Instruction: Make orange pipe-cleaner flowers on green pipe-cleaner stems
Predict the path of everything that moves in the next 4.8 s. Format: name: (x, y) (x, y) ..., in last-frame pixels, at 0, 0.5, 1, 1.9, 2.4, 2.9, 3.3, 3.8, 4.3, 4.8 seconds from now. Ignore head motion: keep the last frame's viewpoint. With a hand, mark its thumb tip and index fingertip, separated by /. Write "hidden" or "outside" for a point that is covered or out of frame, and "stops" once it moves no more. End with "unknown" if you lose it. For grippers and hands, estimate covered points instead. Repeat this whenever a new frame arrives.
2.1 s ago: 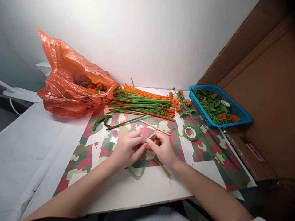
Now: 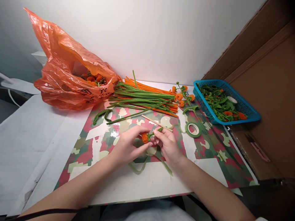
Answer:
orange pipe-cleaner flower with short green stem: (149, 136) (150, 132) (147, 135) (147, 145) (146, 150) (145, 147) (150, 140) (149, 141) (145, 141) (146, 141)
left hand: (150, 141)/(151, 133) (150, 142)/(150, 130) (144, 140)/(144, 137) (145, 141)/(142, 149) (140, 140)/(143, 148) (139, 140)/(139, 145) (149, 136)/(153, 135) (151, 136)/(152, 138) (149, 134)/(145, 139) (145, 135)/(143, 139)
right hand: (154, 131)/(156, 134) (153, 130)/(150, 130) (150, 137)/(151, 135) (151, 142)/(152, 144) (150, 144)/(154, 149) (150, 146)/(154, 151) (155, 140)/(160, 147) (156, 141)/(160, 147) (150, 142)/(155, 150) (148, 140)/(155, 147)

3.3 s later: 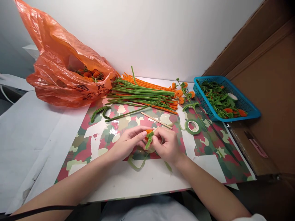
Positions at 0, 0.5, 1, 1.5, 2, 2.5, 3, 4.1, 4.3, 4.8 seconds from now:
orange pipe-cleaner flower with short green stem: (149, 138) (149, 139) (144, 138) (146, 138) (134, 126) stops
strip of green floral tape: (144, 162) (144, 162) (144, 162) (144, 162) (133, 161) (148, 146) (149, 140) (149, 135) (147, 137) (141, 140)
left hand: (148, 134)/(153, 132) (150, 133)/(152, 135) (149, 131)/(144, 136) (144, 132)/(143, 137) (129, 121)/(132, 122) (148, 144)/(149, 145) (146, 138)/(135, 147) (143, 129)/(145, 146) (149, 137)/(144, 144) (139, 139)/(139, 144)
right hand: (155, 138)/(160, 144) (155, 138)/(159, 144) (149, 139)/(154, 147) (148, 138)/(154, 144) (138, 165)/(140, 163) (147, 149)/(150, 151) (155, 141)/(159, 141) (155, 136)/(151, 138) (153, 138)/(149, 140) (140, 142)/(142, 142)

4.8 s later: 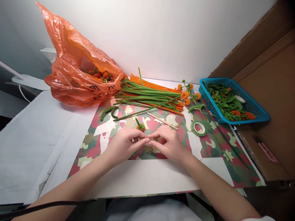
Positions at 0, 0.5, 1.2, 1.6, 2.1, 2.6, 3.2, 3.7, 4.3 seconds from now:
strip of green floral tape: (149, 139) (140, 130) (140, 128) (139, 131) (142, 134) (141, 133) (142, 133) (141, 131) (141, 128)
left hand: (147, 139)/(147, 144) (138, 127)/(137, 131) (141, 129)/(143, 126) (141, 131)/(144, 131) (140, 131)/(146, 130) (140, 129)/(144, 130) (140, 128)/(144, 130) (141, 136)/(138, 127) (140, 126)/(140, 128)
right hand: (149, 142)/(150, 141) (143, 129)/(145, 131) (142, 129)/(140, 128) (143, 132)/(138, 131) (146, 131)/(144, 134) (145, 130)/(144, 133) (145, 131)/(143, 133) (143, 130)/(146, 134) (144, 129)/(147, 132)

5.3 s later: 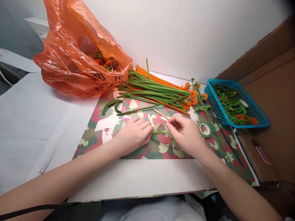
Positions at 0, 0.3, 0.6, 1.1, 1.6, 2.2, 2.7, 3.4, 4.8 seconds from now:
orange pipe-cleaner flower with short green stem: (155, 133) (156, 136) (158, 138) (156, 137) (159, 146) (160, 147) (158, 151) (164, 142) (162, 149)
strip of green floral tape: (159, 126) (159, 125) (156, 128) (156, 130) (161, 134) (163, 134) (162, 138) (172, 151) (164, 147)
left hand: (149, 130)/(147, 134) (150, 132)/(147, 135) (152, 134)/(149, 137) (151, 136)/(150, 140) (160, 142)/(157, 141) (163, 142)/(156, 149) (159, 150)/(156, 153) (166, 139)/(160, 148) (166, 146)/(158, 153)
right hand: (164, 125)/(165, 130) (163, 124)/(157, 137) (154, 129)/(156, 138) (159, 133)/(159, 139) (167, 137)/(165, 143) (167, 138)/(167, 145) (166, 141)/(165, 147) (179, 165)/(180, 172) (162, 150)/(160, 146)

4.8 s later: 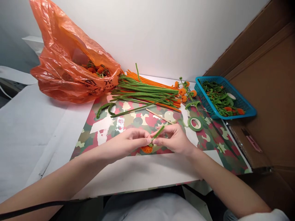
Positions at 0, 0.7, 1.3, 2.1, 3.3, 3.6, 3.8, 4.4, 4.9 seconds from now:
orange pipe-cleaner flower with short green stem: (151, 142) (149, 137) (150, 146) (152, 135) (151, 136) (153, 145) (152, 148) (150, 135) (146, 145)
strip of green floral tape: (153, 141) (151, 138) (153, 143) (155, 134) (156, 135) (157, 141) (156, 144) (155, 134) (151, 140)
left hand: (154, 140)/(148, 147) (150, 137)/(149, 140) (152, 144)/(150, 150) (155, 137)/(154, 141) (156, 137)/(154, 141) (158, 141)/(154, 149) (158, 145)/(154, 150) (155, 135)/(152, 138) (152, 144)/(150, 149)
right hand: (150, 143)/(150, 140) (148, 137)/(151, 139) (152, 143)/(153, 143) (154, 133)/(155, 137) (155, 134)/(156, 137) (156, 141)/(157, 141) (158, 145)/(157, 143) (155, 134)/(156, 136) (151, 140)/(151, 140)

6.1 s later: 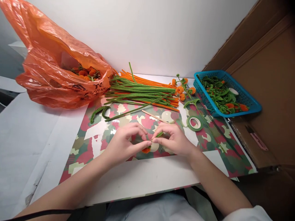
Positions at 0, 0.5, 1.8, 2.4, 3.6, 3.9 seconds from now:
orange pipe-cleaner flower with short green stem: (150, 145) (149, 149) (145, 145) (145, 156) (144, 155) (143, 144)
strip of green floral tape: (152, 141) (150, 143) (148, 144) (150, 147) (151, 146) (151, 142)
left hand: (151, 142)/(148, 144) (153, 143)/(151, 152) (155, 148)/(148, 153) (154, 150)/(151, 159) (152, 147)/(150, 157) (152, 143)/(150, 144)
right hand: (151, 140)/(153, 141) (150, 141)/(151, 144) (148, 143)/(150, 145) (148, 145)/(151, 148) (151, 145)/(151, 145) (151, 139)/(153, 142)

